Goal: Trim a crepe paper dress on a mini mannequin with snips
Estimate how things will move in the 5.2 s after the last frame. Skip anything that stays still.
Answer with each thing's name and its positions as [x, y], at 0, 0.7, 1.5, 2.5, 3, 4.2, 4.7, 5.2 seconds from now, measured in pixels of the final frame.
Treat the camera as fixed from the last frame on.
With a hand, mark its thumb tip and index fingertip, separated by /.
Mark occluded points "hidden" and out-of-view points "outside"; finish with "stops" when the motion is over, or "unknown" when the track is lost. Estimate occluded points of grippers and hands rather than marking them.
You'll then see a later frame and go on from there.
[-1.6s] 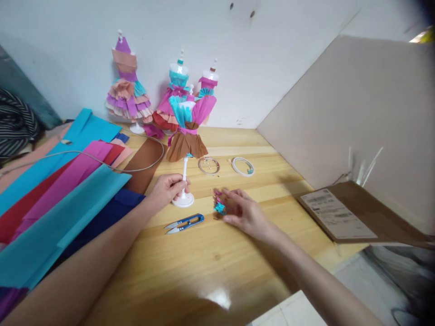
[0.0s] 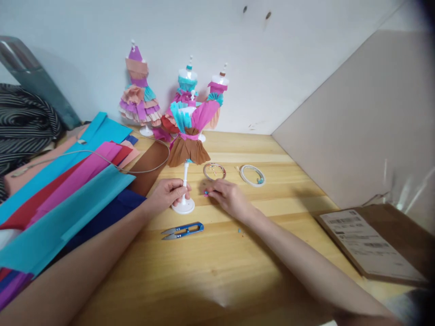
mini mannequin in crepe dress with brown skirt: [190, 138] [189, 138] [191, 139] [192, 138] [190, 140] [191, 139] [191, 138] [198, 143]
wad of teal and pink crepe paper scraps: [206, 193] [216, 205] [229, 222] [248, 204] [248, 215] [224, 183] [222, 262] [230, 220]
right hand: [209, 190]/[208, 195] [256, 216]/[252, 220] [239, 233]/[229, 230] [252, 206]/[247, 207] [254, 220]/[243, 217] [225, 184]/[222, 185] [229, 271]/[220, 280] [245, 207]/[245, 209]

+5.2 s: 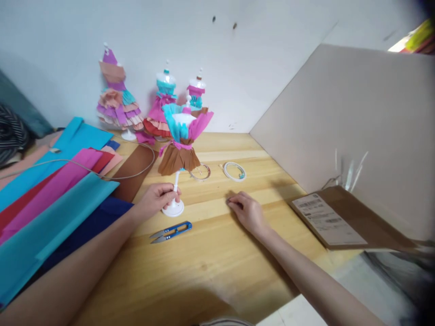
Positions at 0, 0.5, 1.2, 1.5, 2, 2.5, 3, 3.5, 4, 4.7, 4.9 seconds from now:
mini mannequin in crepe dress with brown skirt: [181, 146] [178, 147] [184, 151] [184, 151] [188, 153] [195, 160] [196, 161] [196, 161] [192, 160] [188, 158] [188, 155]
wad of teal and pink crepe paper scraps: [216, 216] [220, 186] hidden hidden hidden hidden [202, 210] hidden hidden hidden hidden
left hand: [179, 195]/[179, 198] [178, 193]/[178, 198] [177, 196]/[179, 203] [178, 196]/[179, 203] [178, 198]/[180, 204] [180, 199]/[180, 207] [180, 196]/[180, 203] stops
right hand: [230, 202]/[231, 204] [221, 174]/[215, 184] [208, 190]/[204, 195] [219, 206]/[210, 205] [212, 202]/[210, 204] [207, 188]/[210, 193] [202, 212]/[203, 213] [201, 183]/[202, 187] [201, 172]/[201, 178] [205, 168]/[203, 178] [205, 173]/[208, 182]

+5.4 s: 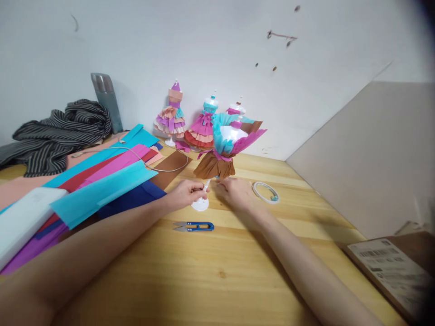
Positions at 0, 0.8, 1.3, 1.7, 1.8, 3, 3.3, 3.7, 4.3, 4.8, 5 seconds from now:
wad of teal and pink crepe paper scraps: hidden [227, 201] [237, 198] hidden hidden hidden hidden hidden hidden hidden [266, 192]
white tape roll: [266, 192] [266, 192] [266, 192] [266, 192] [266, 192] [260, 187] [259, 188] stops
left hand: [206, 193]/[206, 200] [206, 193]/[207, 200] [206, 193]/[207, 200] [205, 193]/[207, 200] [205, 193]/[207, 200] [206, 193]/[207, 201] [208, 196]/[206, 200] [204, 196]/[210, 188] [188, 197]/[189, 195] [263, 209]/[263, 198] [263, 209]/[262, 199]
right hand: [219, 185]/[217, 187] [223, 204]/[225, 207] [228, 202]/[233, 205] [269, 188]/[266, 190] [272, 191]/[273, 195] [264, 187]/[272, 194] [263, 189]/[267, 195] [254, 193]/[255, 190] unknown

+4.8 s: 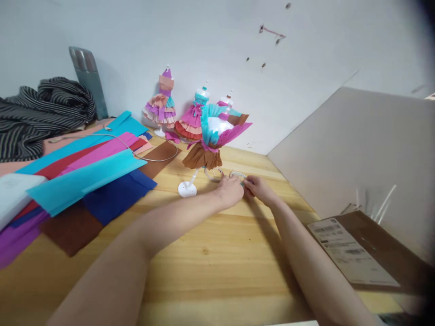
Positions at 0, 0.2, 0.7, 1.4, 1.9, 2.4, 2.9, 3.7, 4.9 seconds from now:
wad of teal and pink crepe paper scraps: hidden [248, 182] [240, 182] [240, 202] [238, 198] [235, 203] [238, 200] hidden [237, 199]
left hand: [244, 196]/[244, 187] [244, 197]/[244, 188] [237, 186]/[237, 184] [232, 197]/[235, 198] [233, 193]/[233, 200] [225, 196]/[226, 199] [228, 194]/[227, 201] [225, 197]/[223, 201] unknown
right hand: [238, 181]/[237, 179] [244, 177]/[241, 177] [236, 183]/[234, 176] [231, 187]/[233, 196] [235, 183]/[231, 187] [229, 188]/[226, 188] [231, 187]/[227, 187] [227, 191]/[223, 186] [237, 186]/[231, 181]

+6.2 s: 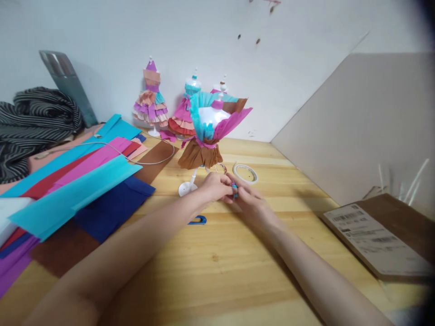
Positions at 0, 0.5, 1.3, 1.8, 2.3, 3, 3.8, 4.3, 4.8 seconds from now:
wad of teal and pink crepe paper scraps: [235, 190] [234, 189] [236, 182] [231, 183] [226, 186] hidden hidden hidden hidden
left hand: [235, 190]/[234, 191] [230, 190]/[232, 195] [223, 186]/[224, 191] [222, 192]/[226, 194] [222, 184]/[220, 187] [222, 173]/[227, 180] [220, 172]/[226, 174] [218, 172]/[223, 174] [218, 170]/[222, 175]
right hand: [236, 184]/[225, 176] [231, 190]/[228, 185] [235, 182]/[235, 184] [232, 194]/[230, 198] [224, 186]/[222, 184] [251, 202]/[249, 206] [222, 194]/[218, 198] [220, 199]/[214, 203] [218, 194]/[217, 197]

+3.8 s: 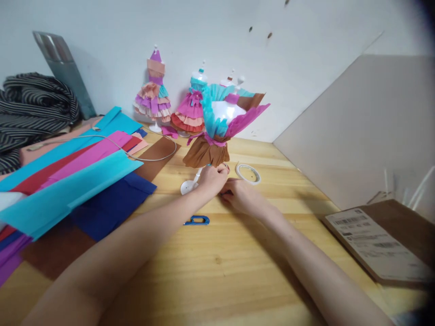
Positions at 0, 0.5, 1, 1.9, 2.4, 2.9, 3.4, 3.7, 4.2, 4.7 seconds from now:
wad of teal and pink crepe paper scraps: hidden hidden hidden hidden [230, 188] hidden hidden hidden hidden [237, 182]
left hand: [224, 172]/[230, 174] [222, 171]/[227, 174] [222, 170]/[226, 174] [222, 172]/[224, 177] [228, 172]/[224, 166] [220, 173]/[225, 180] [220, 174]/[225, 180] [225, 171]/[225, 173] [219, 167]/[222, 171] [230, 184]/[239, 178]
right hand: [225, 194]/[221, 197] [223, 199]/[217, 203] [221, 194]/[220, 197] [240, 193]/[238, 197] [229, 184]/[230, 186] [235, 187]/[239, 191] [232, 198]/[231, 201] [242, 186]/[245, 191] [214, 182]/[214, 182] [237, 178]/[231, 177]

